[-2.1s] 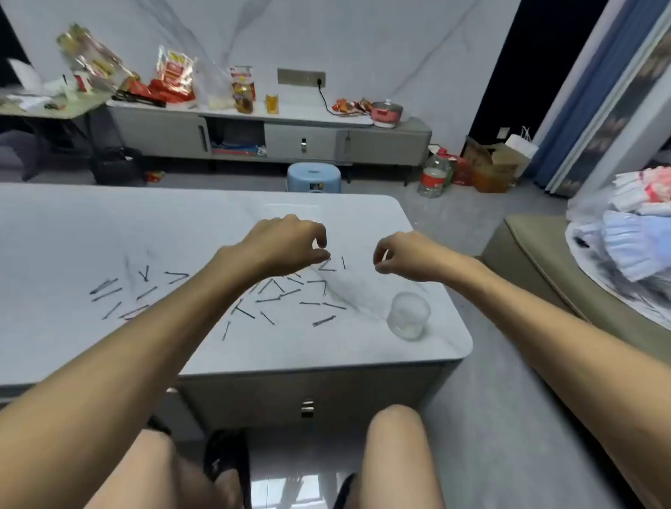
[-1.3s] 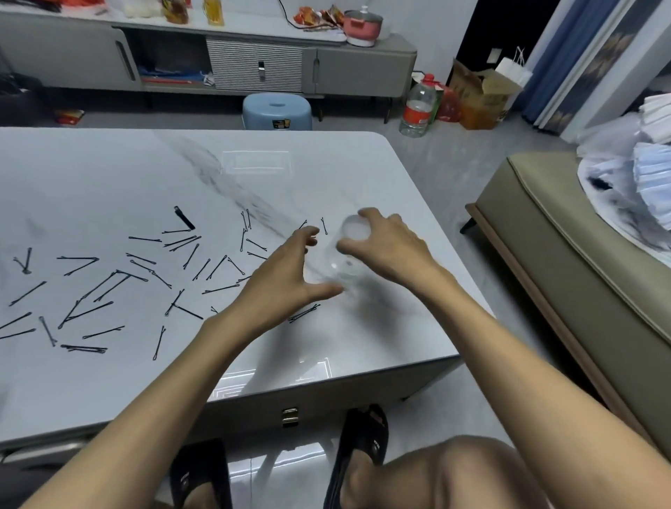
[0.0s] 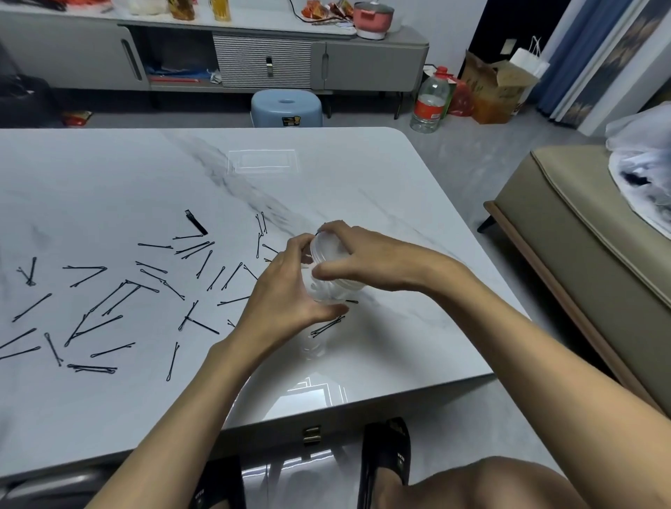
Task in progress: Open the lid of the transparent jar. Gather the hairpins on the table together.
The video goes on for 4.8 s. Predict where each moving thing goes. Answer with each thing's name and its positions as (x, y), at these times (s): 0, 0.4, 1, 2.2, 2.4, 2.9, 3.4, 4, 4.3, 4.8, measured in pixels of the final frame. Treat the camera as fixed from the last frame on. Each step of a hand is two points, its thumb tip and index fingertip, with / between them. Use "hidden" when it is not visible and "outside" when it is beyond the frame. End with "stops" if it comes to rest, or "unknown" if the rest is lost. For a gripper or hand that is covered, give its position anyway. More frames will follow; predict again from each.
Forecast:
transparent plastic jar: (325, 273) (332, 277) (339, 271) (384, 258) stops
round translucent jar lid: (330, 250) (346, 264) (437, 303) stops
bunch of black hairpins: (180, 292) (180, 292) (180, 292) (180, 292) (180, 292) (87, 293) (85, 298) (85, 303) (120, 304) (123, 306)
thick black hair clip: (196, 222) (196, 222) (196, 222) (196, 222) (196, 222) (187, 219) (165, 265) (155, 264) stops
left hand: (349, 309)/(319, 238) (351, 314)/(327, 247) (356, 310)/(334, 247) (223, 283)/(203, 257) (145, 288)/(121, 268) (14, 276)/outside (64, 285)/(55, 267) (73, 322)/(38, 299) (136, 327)/(96, 294) (131, 361)/(88, 293)
right hand: (317, 273)/(313, 233) (363, 300)/(316, 248) (425, 326)/(453, 277) (285, 235)/(317, 218) (276, 234)/(303, 220) (180, 227)/(191, 210) (172, 251)/(174, 243) (237, 261)/(248, 247) (262, 291)/(287, 265) (233, 311)/(273, 266)

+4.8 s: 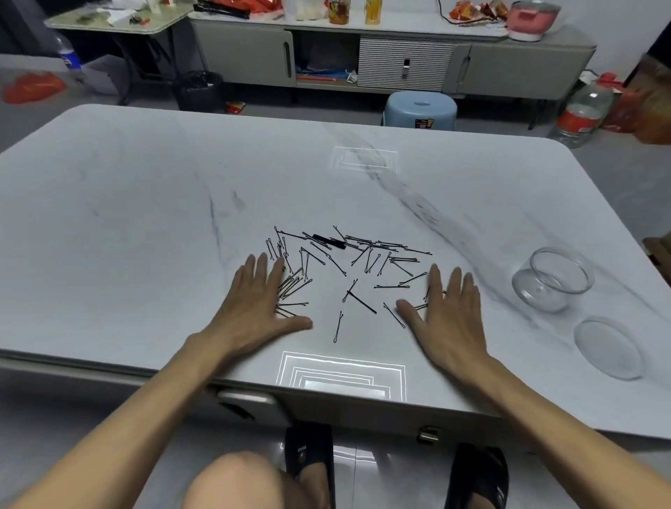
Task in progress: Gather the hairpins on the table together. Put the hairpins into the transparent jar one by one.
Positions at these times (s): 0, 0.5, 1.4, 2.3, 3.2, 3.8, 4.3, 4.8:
transparent plastic jar: (551, 279) (551, 279) (551, 279) (544, 276) (335, 250) (315, 245) (336, 250) (331, 243)
bunch of black hairpins: (349, 271) (335, 270) (348, 266) stops
thick black hair clip: (329, 241) (329, 241) (341, 276) stops
black hairpin: hidden hidden hidden hidden hidden (367, 293) (356, 244) hidden
left hand: (312, 318)/(279, 254) (309, 246)/(282, 217) (360, 296)/(331, 244) (437, 291)/(423, 251) (361, 261)/(308, 206) (344, 255)/(296, 207) (359, 280)/(330, 211) (353, 270)/(320, 206)
right hand: (395, 296)/(431, 263) (364, 245)/(373, 228) (358, 254)/(367, 230) (534, 291)/(560, 250) (368, 270)/(372, 260) (397, 293)/(393, 294) (369, 240)/(364, 241) (386, 278)/(378, 274)

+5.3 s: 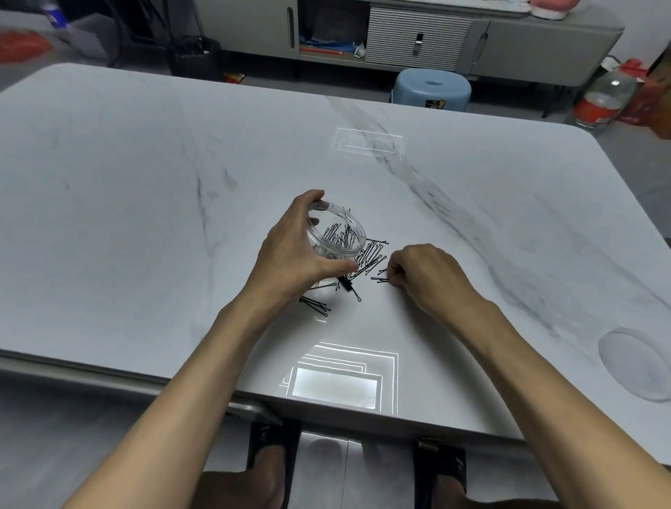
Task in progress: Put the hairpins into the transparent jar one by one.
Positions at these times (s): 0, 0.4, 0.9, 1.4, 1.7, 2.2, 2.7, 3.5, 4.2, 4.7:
transparent plastic jar: (333, 235) (339, 241) (293, 222) (284, 223) (284, 223) (287, 222) (299, 236) (318, 236) (322, 239) (310, 234)
black hairpin: (382, 279) (376, 222) hidden hidden hidden hidden hidden hidden hidden hidden
black hairpin: hidden hidden hidden (310, 298) (312, 298) (323, 292) (336, 215) hidden hidden hidden
black hairpin: hidden hidden hidden hidden hidden hidden hidden (373, 265) (362, 215) hidden
left hand: (357, 267)/(325, 193) (364, 279)/(332, 198) (324, 246)/(277, 183) (317, 246)/(269, 182) (317, 245)/(268, 183) (318, 245)/(270, 182) (328, 270)/(295, 196) (342, 269)/(310, 197) (347, 275)/(318, 201) (335, 265)/(301, 195)
right hand: (408, 274)/(395, 274) (391, 227)/(388, 227) (335, 272)/(337, 274) (334, 290)/(325, 290) (340, 292)/(334, 302) (344, 292)/(343, 294) (346, 229)/(338, 224) (383, 274)/(373, 263) (377, 220)/(374, 219) (372, 271)/(366, 260)

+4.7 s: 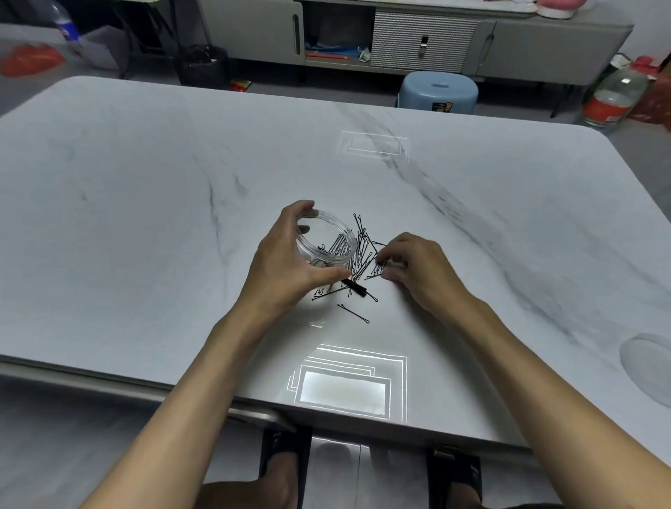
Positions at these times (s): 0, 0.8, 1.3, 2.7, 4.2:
black hairpin: (377, 269) (389, 213) hidden hidden hidden
right hand: (385, 277)/(379, 267) (403, 220)/(398, 223) (387, 257)/(395, 242) (395, 276)/(387, 277) (406, 285)/(399, 285)

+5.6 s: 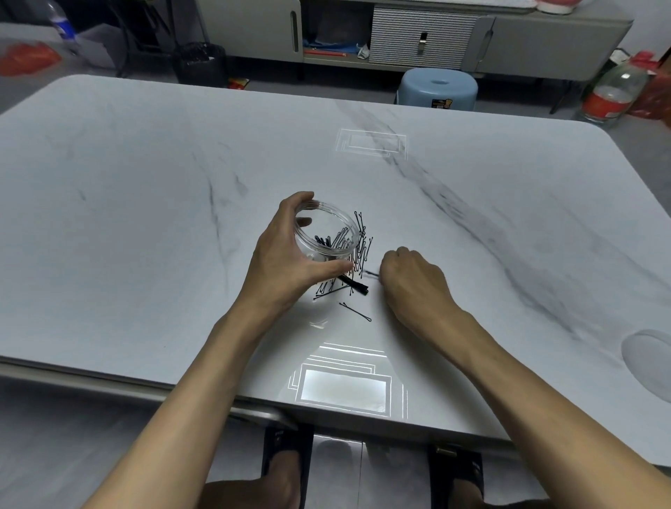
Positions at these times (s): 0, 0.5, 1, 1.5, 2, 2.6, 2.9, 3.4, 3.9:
transparent plastic jar: (325, 235) (321, 234) (305, 223) (299, 223) (318, 233) (313, 231) (312, 232) (317, 231) (323, 236)
black hairpin: (355, 312) (355, 312) (336, 306) (325, 295) (341, 207) hidden hidden hidden hidden
black hairpin: hidden hidden hidden hidden hidden (359, 252) (377, 249) (388, 249) (349, 209)
left hand: (351, 265)/(313, 196) (350, 263)/(309, 194) (337, 247)/(287, 183) (330, 246)/(279, 182) (348, 263)/(307, 194) (341, 257)/(297, 191) (340, 256)/(298, 191) (345, 259)/(303, 192) (351, 265)/(312, 195)
right hand: (407, 275)/(393, 271) (373, 223)/(368, 218) (348, 299)/(342, 297) (342, 284)/(343, 284) (356, 215)/(354, 214) (357, 258)/(359, 251) (388, 264)/(383, 254) (417, 262)/(408, 263) (360, 210)/(357, 213)

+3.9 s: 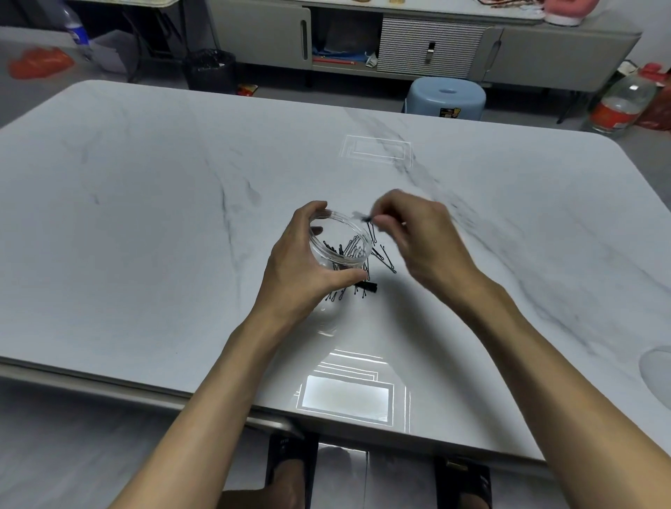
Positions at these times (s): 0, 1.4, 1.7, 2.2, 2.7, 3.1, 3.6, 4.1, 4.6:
transparent plastic jar: (339, 245) (309, 228) stops
black hairpin: hidden (372, 253) (372, 253) (377, 254) (345, 197) hidden hidden hidden hidden
black hairpin: hidden hidden hidden hidden (374, 248) (374, 248) (362, 249) (361, 245) (359, 252)
left hand: (366, 275)/(327, 204) (339, 254)/(292, 188) (341, 253)/(294, 186) (341, 253)/(294, 187) (346, 256)/(302, 187) (341, 254)/(293, 187) stops
right hand: (376, 220)/(373, 222) (317, 204)/(312, 203) (382, 240)/(398, 246) (416, 262)/(411, 264) (365, 208)/(362, 208) (365, 249)/(376, 234) (374, 260)/(375, 255) (370, 245)/(378, 246) (390, 251)/(386, 253)

